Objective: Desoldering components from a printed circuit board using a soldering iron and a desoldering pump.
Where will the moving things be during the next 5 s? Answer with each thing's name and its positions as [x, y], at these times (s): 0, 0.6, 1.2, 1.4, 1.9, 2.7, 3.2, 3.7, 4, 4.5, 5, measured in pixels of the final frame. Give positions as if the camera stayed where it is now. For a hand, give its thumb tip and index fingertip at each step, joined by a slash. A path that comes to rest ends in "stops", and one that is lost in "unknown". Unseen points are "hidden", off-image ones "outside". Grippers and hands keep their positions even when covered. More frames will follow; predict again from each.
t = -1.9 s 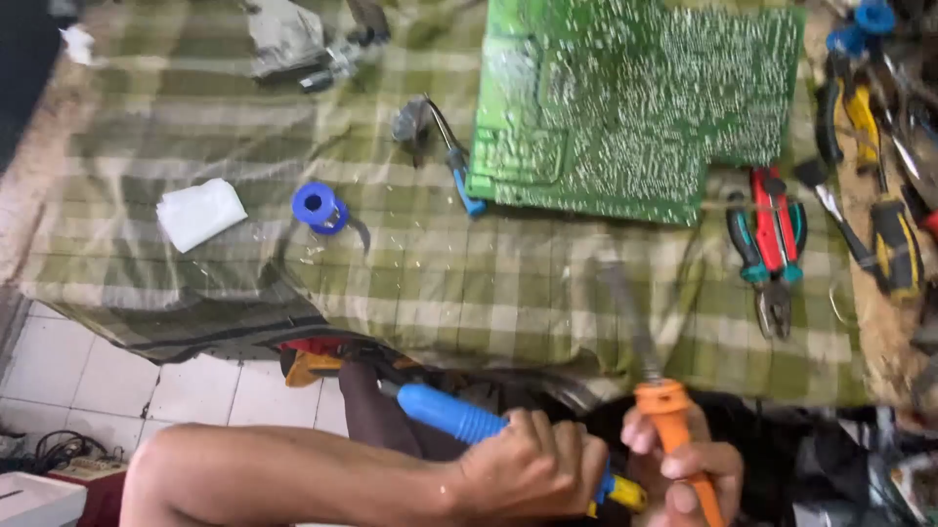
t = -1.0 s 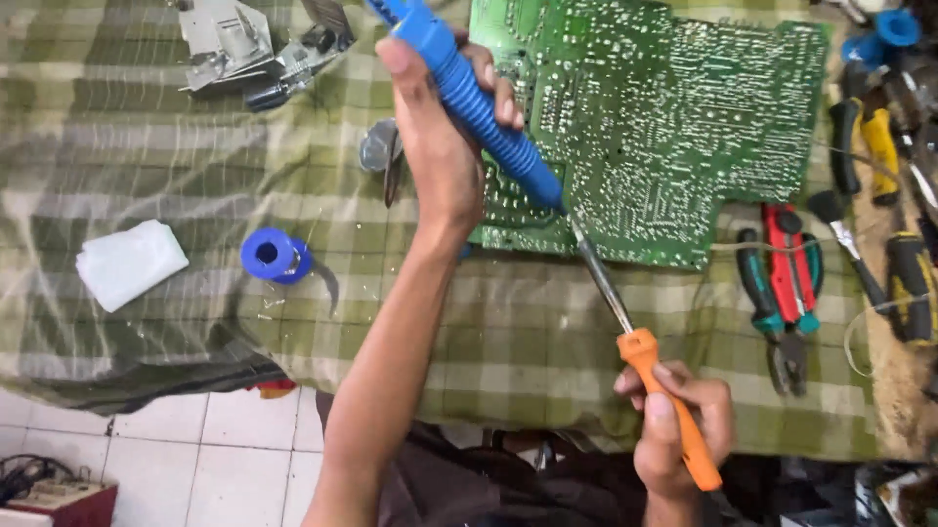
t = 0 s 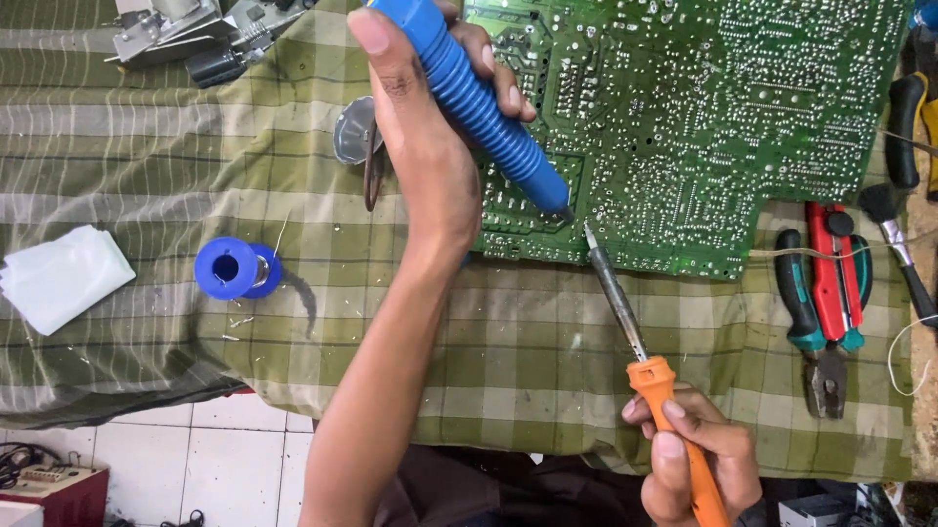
blue desoldering pump: [457, 85] [459, 93] [465, 93] [468, 94] [484, 99] [462, 121] outside outside outside [523, 83] [481, 79]
orange-handled soldering iron: [651, 376] [651, 377] [652, 377] [652, 377] [650, 376] [715, 385] outside outside outside [712, 384] [685, 360]
left hand: [362, 46]/[461, 18] [348, 60]/[466, 21] [357, 59]/[473, 29] [361, 60]/[476, 31] [384, 81]/[490, 37] [472, 71]/[451, 25] outside outside outside [457, 51]/[563, 86] [382, 52]/[513, 73]
right hand: [676, 436]/[678, 406] [673, 431]/[661, 409] [678, 437]/[680, 406] [673, 431]/[659, 411] [674, 436]/[675, 410] [726, 450]/[729, 426] outside outside outside [748, 451]/[742, 421] [724, 421]/[726, 402]

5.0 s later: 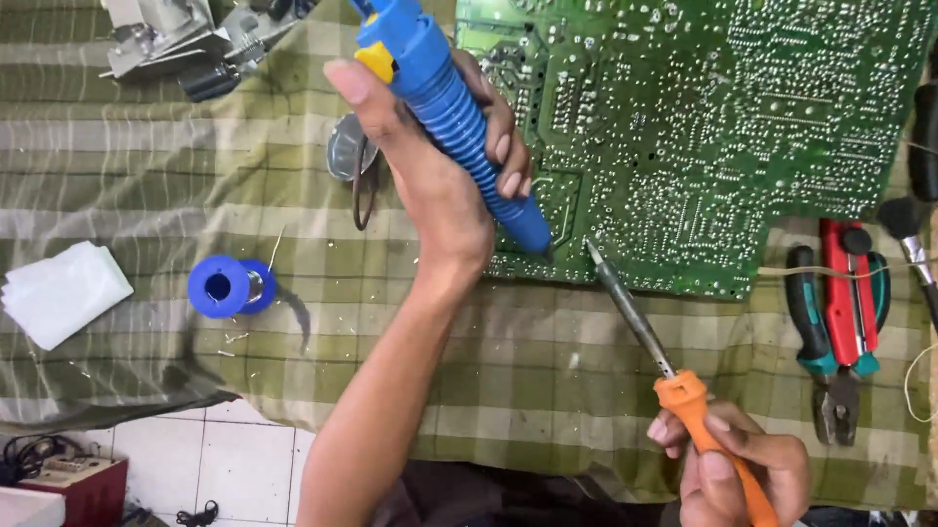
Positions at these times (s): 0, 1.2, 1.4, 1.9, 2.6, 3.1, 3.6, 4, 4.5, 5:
blue desoldering pump: [451, 117] [444, 117] [443, 119] [425, 135] [444, 140] [467, 130] [408, 168] [500, 454] outside outside
orange-handled soldering iron: [680, 391] [691, 381] [691, 382] [687, 385] [686, 385] [685, 387] [745, 400] outside outside outside
left hand: [340, 95]/[488, 107] [335, 95]/[485, 104] [336, 98]/[480, 108] [304, 131]/[459, 115] [332, 138]/[475, 115] [373, 132]/[505, 128] [318, 166]/[451, 140] [491, 476]/[471, 459] outside outside
right hand: [719, 459]/[723, 437] [738, 441]/[734, 418] [735, 442]/[733, 423] [727, 444]/[729, 424] [724, 442]/[728, 430] [722, 443]/[723, 429] [785, 470]/[790, 441] outside outside outside

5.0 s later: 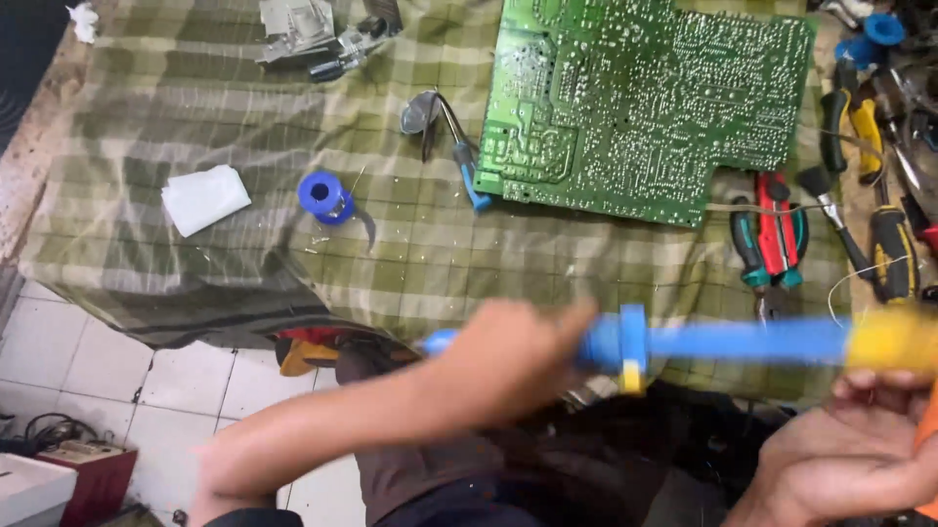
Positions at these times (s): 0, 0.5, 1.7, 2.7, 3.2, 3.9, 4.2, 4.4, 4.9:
blue desoldering pump: [594, 344] [506, 45] [487, 49] [490, 56] [489, 57] [484, 57] [485, 58] stops
orange-handled soldering iron: [928, 417] [676, 293] [628, 277] [647, 262] [645, 264] [641, 265] stops
left hand: [575, 357]/[579, 333] [459, 6]/[529, 42] [443, 30]/[508, 52] [443, 31]/[508, 51] [442, 33]/[506, 53] [436, 37]/[501, 53] [436, 37]/[501, 53] [437, 37]/[502, 55] [446, 46]/[508, 60]
right hand: [908, 403]/outside [686, 346]/[698, 320] [639, 307]/[644, 303] [669, 282]/[674, 285] [670, 282]/[673, 286] [663, 284]/[672, 290] [657, 288]/[666, 291] stops

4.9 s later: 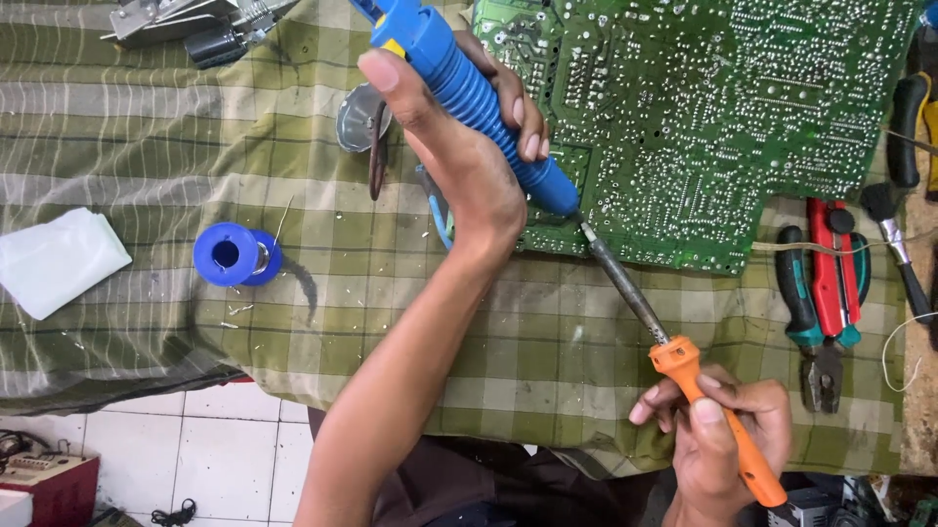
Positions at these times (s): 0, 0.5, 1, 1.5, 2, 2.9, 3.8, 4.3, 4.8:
blue desoldering pump: [463, 92] [465, 103] [526, 411] outside outside [438, 63] [437, 71] [439, 72] [441, 77]
orange-handled soldering iron: [674, 357] [678, 366] [923, 444] outside outside [711, 355] [693, 354] [691, 357] [677, 366]
left hand: [372, 75]/[493, 79] [394, 100]/[502, 101] [518, 431]/[523, 419] outside outside [338, 20]/[478, 58] [351, 21]/[471, 59] [359, 24]/[472, 62] [359, 34]/[472, 63]
right hand: [705, 401]/[711, 397] [709, 415]/[715, 408] outside/[922, 483] outside outside [750, 400]/[758, 389] [730, 395]/[739, 389] [725, 398]/[732, 388] [701, 404]/[696, 404]

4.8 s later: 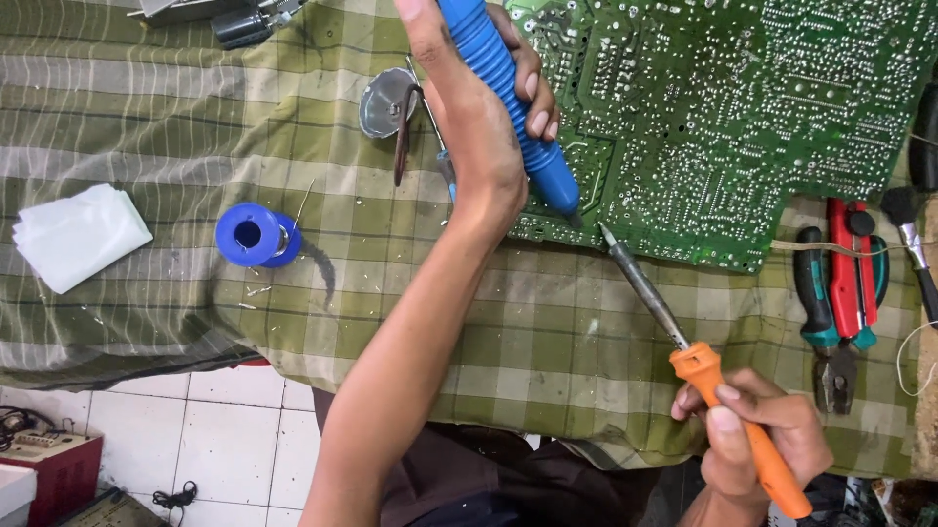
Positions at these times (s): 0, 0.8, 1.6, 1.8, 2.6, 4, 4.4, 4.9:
blue desoldering pump: [487, 62] [499, 77] [515, 90] [497, 94] outside [488, 42] [498, 50] [492, 52]
orange-handled soldering iron: [696, 363] [685, 366] [692, 364] [760, 363] outside [714, 363] [703, 359] [706, 361]
left hand: [412, 13]/[517, 48] [412, 44]/[530, 67] [441, 70]/[544, 86] [422, 61]/[521, 80] outside outside/[521, 39] outside/[532, 38] [420, 10]/[528, 45]
right hand: [721, 402]/[714, 402] [706, 415]/[705, 403] [720, 416]/[722, 407] [779, 420]/[789, 403] outside [755, 415]/[760, 405] [743, 408]/[751, 397] [743, 409]/[752, 396]

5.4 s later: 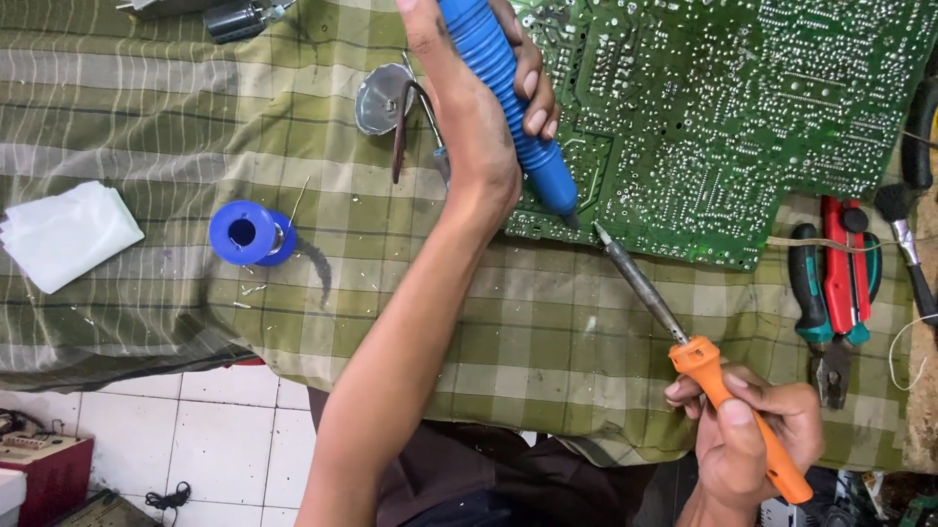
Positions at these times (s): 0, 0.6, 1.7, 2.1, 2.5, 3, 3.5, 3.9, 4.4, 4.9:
blue desoldering pump: [485, 56] [492, 55] [492, 68] [504, 82] [517, 91] [501, 105] [517, 440] outside outside [733, 234]
orange-handled soldering iron: [695, 357] [675, 366] [664, 370] [665, 368] [664, 369] [710, 370] [896, 418] outside outside [920, 441]
left hand: [414, 12]/[520, 46] [419, 12]/[526, 47] [404, 28]/[523, 50] [409, 49]/[529, 70] [428, 74]/[544, 84] [413, 98]/[532, 99] [494, 443]/[502, 431] outside outside unknown
right hand: [732, 403]/[743, 394] [699, 419]/[702, 408] [674, 423]/[682, 415] [682, 420]/[687, 412] [679, 421]/[685, 413] [736, 429]/[747, 405] [927, 516]/[897, 454] outside outside outside/[921, 479]

